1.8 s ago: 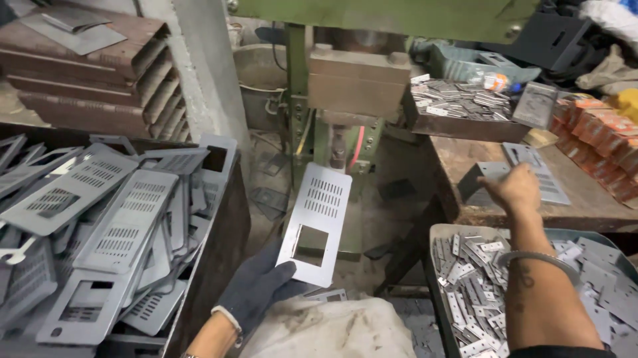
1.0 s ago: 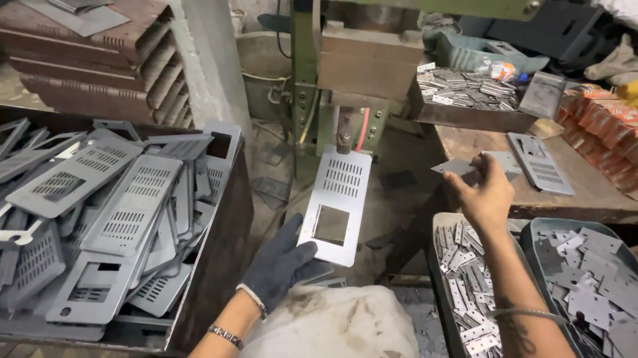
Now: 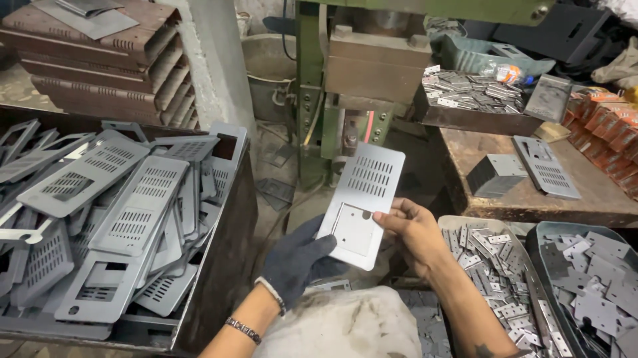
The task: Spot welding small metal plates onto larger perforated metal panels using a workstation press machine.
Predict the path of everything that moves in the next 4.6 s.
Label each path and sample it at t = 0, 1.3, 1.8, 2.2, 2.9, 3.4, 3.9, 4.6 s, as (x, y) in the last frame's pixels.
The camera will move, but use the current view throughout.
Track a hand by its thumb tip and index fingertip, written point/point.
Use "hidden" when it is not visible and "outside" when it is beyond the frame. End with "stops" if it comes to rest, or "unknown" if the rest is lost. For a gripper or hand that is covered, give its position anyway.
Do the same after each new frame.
grey slotted metal panel: (362, 205) (375, 190) (374, 187) (373, 187) (381, 182) (387, 142) (367, 137) (365, 136)
small square metal plate: (356, 230) (366, 215) (362, 213) (361, 213) (368, 206) (381, 157) (364, 149) (362, 148)
left hand: (330, 238)/(336, 217) (343, 230)/(345, 202) (337, 226)/(339, 200) (335, 225)/(336, 197) (340, 214)/(333, 200) (359, 164)/(355, 156) (341, 158)/(341, 155) (336, 157)/(339, 156)
right hand: (379, 213)/(378, 203) (389, 205)/(391, 199) (387, 205)/(390, 199) (387, 204)/(389, 198) (397, 196)/(400, 194) (406, 141)/(400, 136) (386, 134)/(382, 133) (385, 136)/(385, 136)

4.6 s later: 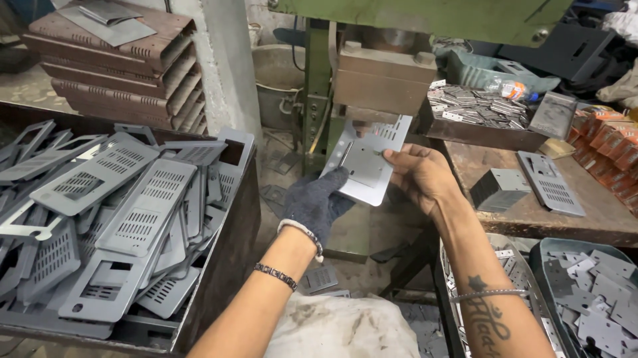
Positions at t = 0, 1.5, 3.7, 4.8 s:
grey slotted metal panel: (147, 207) (147, 207) (215, 159) (272, 199)
left hand: (340, 171)/(343, 169) (353, 178)/(351, 173) (201, 179)/(179, 179) (259, 206)/(265, 179)

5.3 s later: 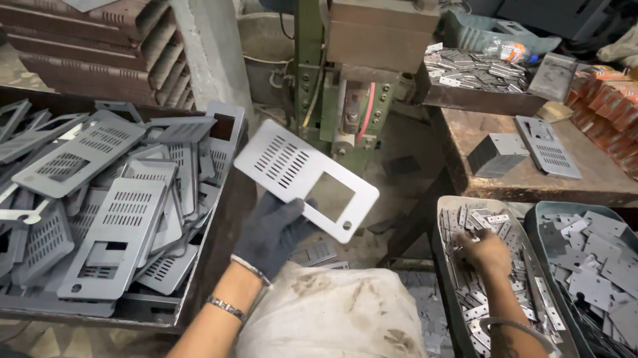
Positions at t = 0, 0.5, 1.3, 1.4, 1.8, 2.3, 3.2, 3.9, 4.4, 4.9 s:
grey slotted metal panel: (306, 181) (324, 193) (328, 182) (328, 182) (329, 181) (315, 162) (316, 154) (335, 93) (337, 94) (342, 95)
small metal hinge: hidden (469, 217) (349, 217) (345, 215) (347, 214) (341, 189) (347, 180) (360, 108) (361, 114) (366, 112)
left hand: (298, 203)/(300, 176) (315, 222)/(315, 190) (325, 217)/(327, 190) (326, 217)/(327, 189) (326, 216)/(327, 187) (313, 194)/(311, 169) (308, 182)/(316, 172) (327, 103)/(331, 101) (328, 105)/(332, 108) (304, 94)/(307, 97)
right hand: (459, 236)/(480, 237) (465, 226)/(478, 225) (350, 225)/(355, 226) (351, 227)/(355, 230) (352, 225)/(353, 218) (368, 211)/(363, 208) (377, 200)/(371, 194) (391, 120)/(390, 124) (390, 121)/(390, 125) (396, 125)/(397, 126)

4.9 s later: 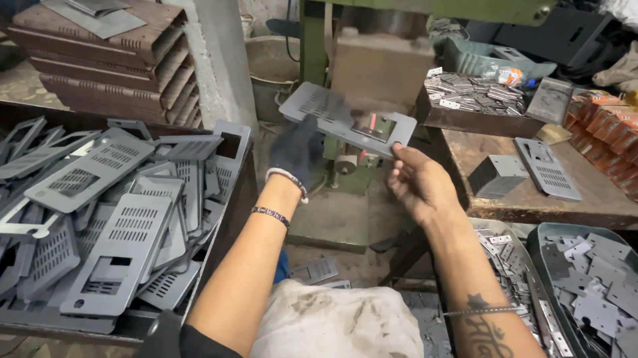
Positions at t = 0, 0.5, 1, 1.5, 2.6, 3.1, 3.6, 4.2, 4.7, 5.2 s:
grey slotted metal panel: (347, 120) (354, 125) (333, 114) (330, 119) (275, 65) (266, 158) (339, 209) (356, 222) (369, 209) (369, 208)
small square metal plate: (508, 165) (508, 165) (508, 165) (508, 165) (516, 174) (454, 169) (341, 240) (355, 248) (361, 236) (360, 234)
small metal hinge: (369, 134) (377, 141) (351, 127) hidden hidden (259, 178) (321, 229) (333, 234) (342, 222) (342, 222)
left hand: (310, 116)/(312, 119) (316, 121)/(317, 126) (296, 107)/(301, 113) (297, 107)/(305, 105) (235, 77)/(260, 65) (258, 180)/(255, 147) (314, 226)/(332, 211) (331, 259)/(355, 217) (337, 242)/(343, 231) (338, 243)/(342, 233)
right hand: (399, 147)/(399, 149) (408, 156)/(407, 156) (383, 144)/(380, 145) (425, 159)/(421, 162) (517, 185)/(560, 181) (458, 189)/(477, 169) (350, 266)/(357, 215) (373, 224)/(371, 214) (382, 217)/(383, 210) (381, 216)/(385, 211)

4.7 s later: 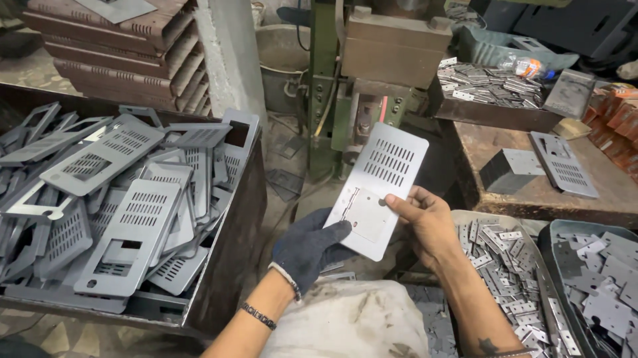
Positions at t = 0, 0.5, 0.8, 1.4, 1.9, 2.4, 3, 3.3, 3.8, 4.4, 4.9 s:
grey slotted metal panel: (377, 191) (377, 190) (378, 190) (382, 187) (394, 153) (375, 123) (376, 136) (373, 130) (376, 134) (381, 117) (377, 123)
small square metal plate: (369, 215) (368, 214) (368, 213) (371, 211) (390, 170) (374, 132) (379, 135) (375, 130) (379, 125) stops
small metal hinge: (350, 204) (349, 204) (350, 204) (353, 203) (369, 160) (353, 128) (353, 128) (353, 128) (358, 122) (363, 116) (365, 129)
left hand: (344, 222)/(351, 213) (346, 223)/(349, 214) (345, 224)/(348, 214) (350, 224)/(353, 213) (367, 178)/(369, 169) (355, 141)/(356, 136) (359, 139)/(361, 134) (357, 152)/(353, 138) (365, 146)/(352, 127) (367, 138)/(363, 129) (361, 138)/(348, 121)
right hand: (390, 200)/(391, 193) (389, 199)/(393, 195) (388, 198)/(391, 194) (393, 197)/(396, 193) (412, 153)/(409, 150) (394, 115)/(392, 117) (397, 112)/(398, 113) (396, 116)/(399, 116) (407, 108)/(404, 105) (406, 105)/(404, 105) (408, 101)/(403, 102)

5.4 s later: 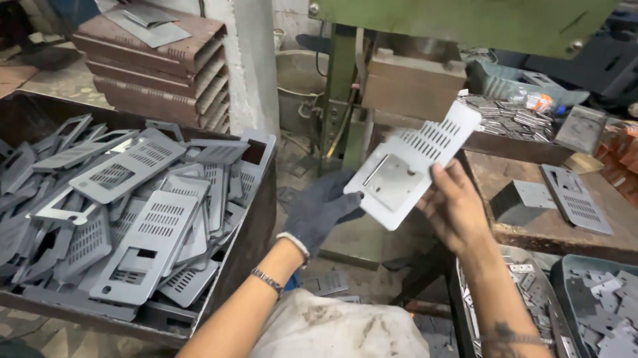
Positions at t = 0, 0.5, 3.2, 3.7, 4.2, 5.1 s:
grey slotted metal panel: (413, 164) (417, 181) hidden hidden hidden hidden
grey slotted metal panel: (146, 246) (146, 246) (143, 227) (113, 132) (252, 172) (347, 214)
small square metal plate: (393, 181) (397, 205) hidden hidden hidden hidden
small metal hinge: (376, 171) (381, 191) hidden hidden hidden hidden
left hand: (356, 195)/(356, 177) (357, 218)/(356, 197) (194, 230)/(138, 184) (134, 137)/(143, 121) (269, 186)/(273, 170) (349, 248)/(355, 234)
right hand: (437, 166)/(427, 156) (440, 194)/(431, 178) unknown

